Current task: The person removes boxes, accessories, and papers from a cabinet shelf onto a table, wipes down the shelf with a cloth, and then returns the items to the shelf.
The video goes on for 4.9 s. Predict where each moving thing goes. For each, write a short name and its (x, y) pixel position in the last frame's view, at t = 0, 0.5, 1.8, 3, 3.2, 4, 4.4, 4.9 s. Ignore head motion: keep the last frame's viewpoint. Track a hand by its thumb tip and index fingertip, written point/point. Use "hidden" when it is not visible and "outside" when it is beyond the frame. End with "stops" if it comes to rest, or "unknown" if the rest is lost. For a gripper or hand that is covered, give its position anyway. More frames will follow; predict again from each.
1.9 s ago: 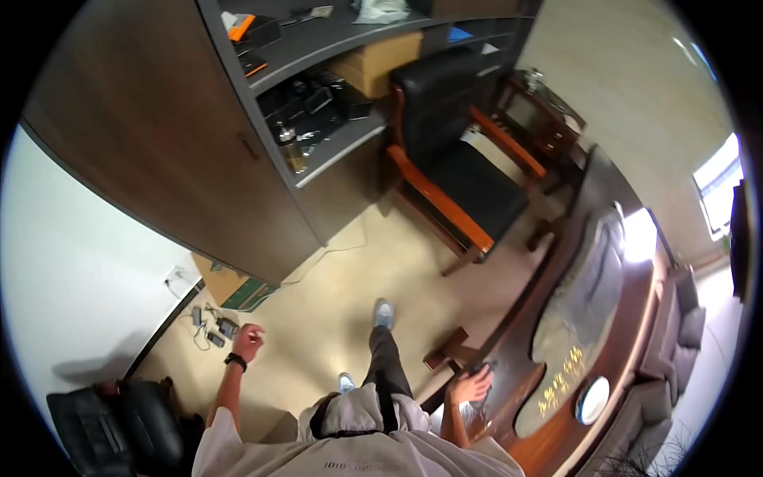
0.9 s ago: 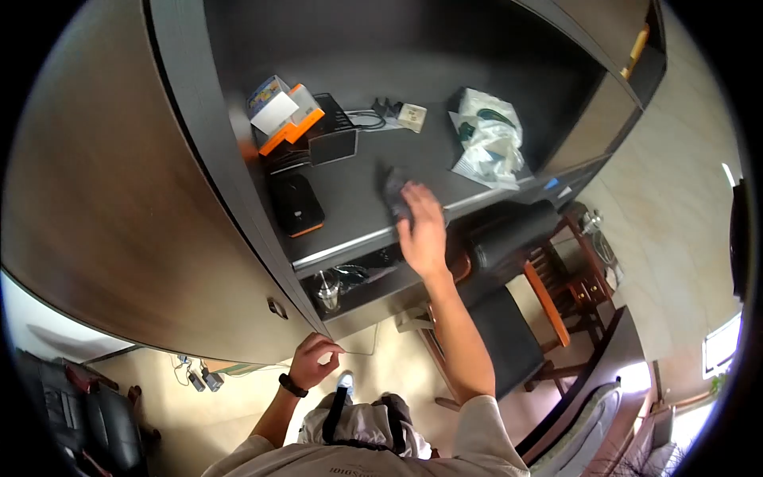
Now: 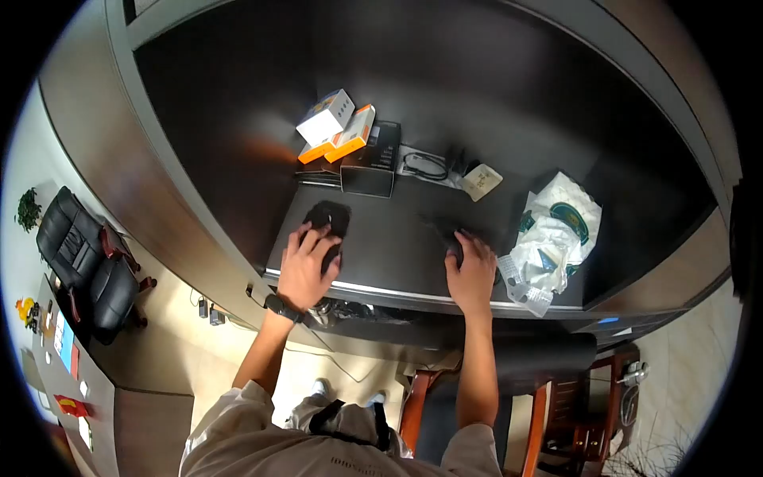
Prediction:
dark grey cloth: (451, 238) (438, 238) (355, 230) (310, 242) (319, 254) (420, 243) (297, 204) (367, 245)
black hard case: (324, 233) (304, 272) (317, 269) (310, 272) (308, 274) (315, 270) (270, 322) (287, 307)
left hand: (334, 261)/(336, 240) (294, 313)/(289, 294) (304, 293)/(277, 244) (309, 291)/(274, 239) (307, 291)/(272, 238) (305, 295)/(294, 256) (265, 349)/(247, 332) (289, 341)/(275, 327)
right hand: (453, 253)/(459, 234) (439, 260)/(442, 239) (359, 239)/(348, 224) (324, 258)/(305, 246) (307, 284)/(293, 270) (420, 273)/(422, 241) (285, 236)/(287, 215) (355, 283)/(361, 252)

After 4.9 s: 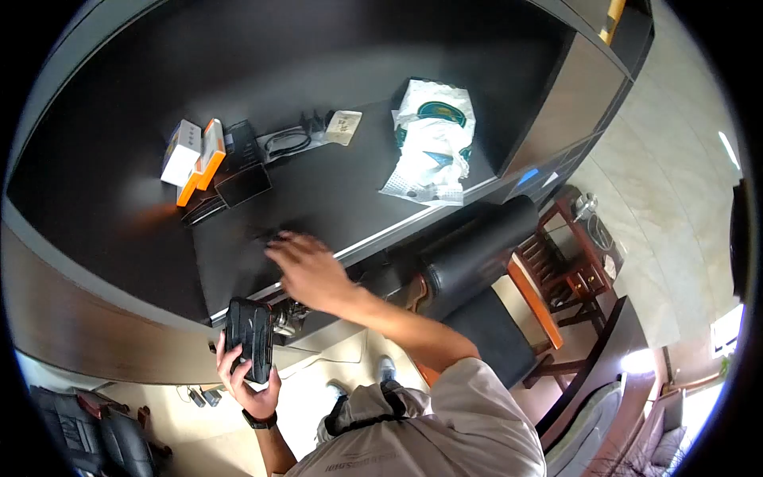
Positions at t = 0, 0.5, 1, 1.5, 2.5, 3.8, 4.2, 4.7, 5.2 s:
dark grey cloth: (274, 240) (386, 193) (379, 186) (301, 202) hidden hidden hidden (313, 210) (313, 210)
black hard case: (249, 339) (245, 257) (240, 259) (230, 268) (445, 406) outside stops
left hand: (270, 365)/(249, 360) (259, 280)/(242, 259) (258, 276)/(234, 250) (252, 286)/(228, 261) (415, 427)/(428, 402) (417, 433)/(430, 420) (354, 416)/(360, 400) (283, 403)/(281, 399) (291, 382)/(288, 377)
right hand: (286, 278)/(273, 249) (392, 215)/(393, 193) (379, 216)/(375, 195) (295, 243)/(288, 219) (442, 419)/(442, 416) outside (473, 475)/(481, 476) (356, 308)/(357, 298) (302, 152)/(306, 113)

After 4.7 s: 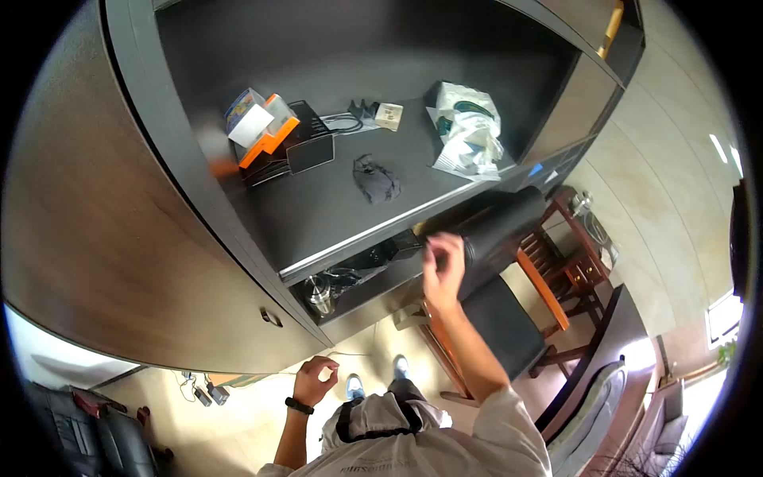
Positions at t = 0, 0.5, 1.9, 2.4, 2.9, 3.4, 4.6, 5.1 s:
packaged cable with small accessories: (352, 120) (344, 120) (361, 120) (401, 111) (547, 358) outside hidden hidden
left hand: (335, 371)/(333, 366) (341, 349)/(339, 343) (312, 397)/(310, 393) (298, 399)/(297, 393) (347, 393)/(348, 387) (460, 443)/(464, 442) (388, 388)/(391, 386) (268, 387)/(268, 385)
right hand: (428, 253)/(431, 241) (356, 131)/(359, 99) (383, 122)/(372, 103) (420, 116)/(413, 103) (557, 359)/(554, 345) outside (519, 419)/(535, 414) (365, 129)/(372, 118)

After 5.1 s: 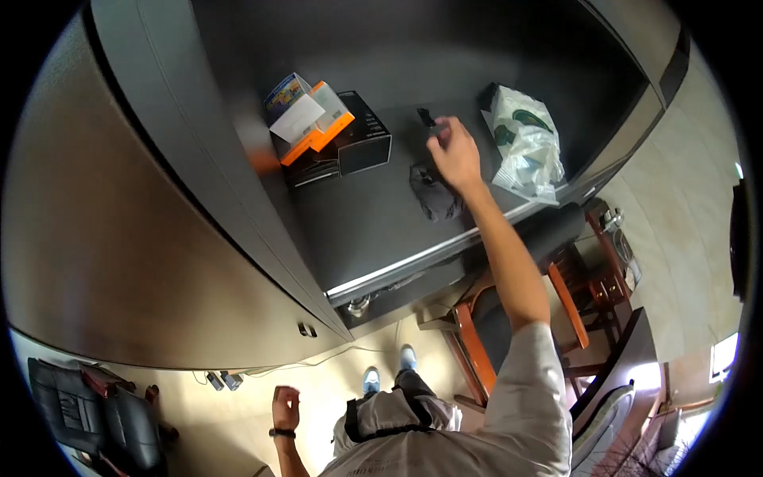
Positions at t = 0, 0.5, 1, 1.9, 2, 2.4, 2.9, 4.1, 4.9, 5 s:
small black clip: (426, 117) (427, 109) (555, 389) outside outside hidden hidden hidden hidden hidden
stack of product boxes: (322, 129) (322, 129) (322, 129) (322, 129) (322, 129) (322, 129) (322, 129) (341, 124) stops
left hand: (294, 394)/(295, 393) (337, 381)/(335, 380) (375, 390)/(371, 387) (450, 471)/(450, 468) (451, 473)/(452, 470) (423, 451)/(424, 448) (350, 401)/(346, 399) (356, 183)/(321, 162) (289, 168)/(277, 171) (282, 157)/(278, 164)
right hand: (432, 138)/(440, 126) (441, 114)/(439, 119) (554, 408)/(548, 404) outside outside (472, 437)/(473, 434) (440, 293)/(443, 281) (386, 162)/(368, 119) (392, 160)/(374, 116) (392, 159)/(374, 116)

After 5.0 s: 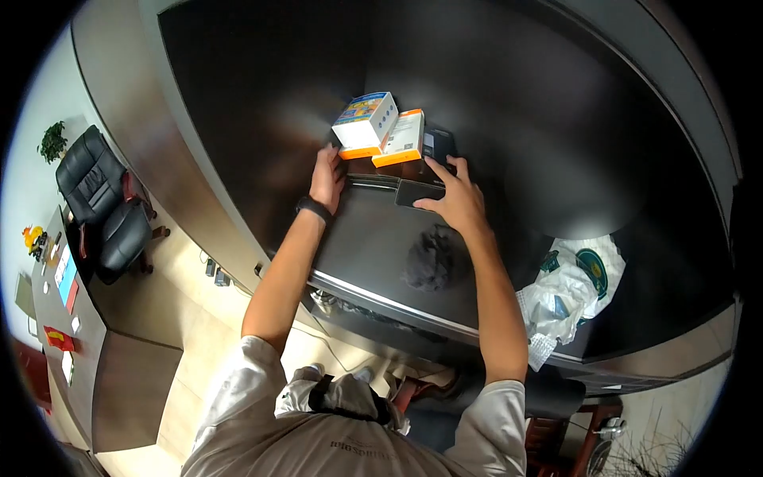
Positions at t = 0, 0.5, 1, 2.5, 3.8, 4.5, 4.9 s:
stack of product boxes: (391, 147) (390, 148) (384, 190) (404, 168) outside outside outside
left hand: (326, 140)/(338, 147) (339, 137)/(352, 142) (309, 182)/(335, 187) (300, 167)/(333, 155) outside outside outside
right hand: (420, 205)/(431, 159) (421, 209)/(431, 162) (423, 257)/(436, 203) (465, 208)/(491, 181) outside outside outside

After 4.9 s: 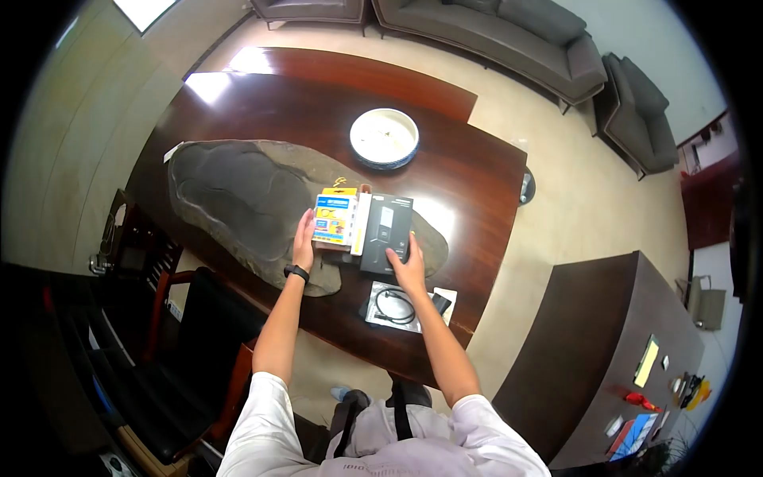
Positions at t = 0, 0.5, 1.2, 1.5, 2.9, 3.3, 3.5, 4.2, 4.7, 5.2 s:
white and green plastic bag: (121, 471) (121, 471) (121, 471) (121, 471) (149, 416) (252, 387) (294, 383) (372, 402) (338, 426) (242, 356)
white paper sheet: hidden hidden hidden hidden (190, 409) (218, 384) (218, 384) (233, 363) (234, 357) (194, 363)
left hand: (306, 221)/(311, 211) (312, 408)/(310, 407) outside outside (160, 443)/(148, 441) (220, 430)/(209, 426) (244, 408)/(231, 400) (239, 368)/(238, 364) (240, 365)/(234, 357) (198, 365)/(195, 357)
right hand: (387, 251)/(411, 231) (381, 334)/(386, 325) (201, 476)/(194, 475) outside (129, 413)/(129, 412) (261, 389)/(261, 387) (300, 379)/(302, 377) (393, 420)/(401, 417) (347, 437)/(358, 433) (254, 358)/(259, 351)

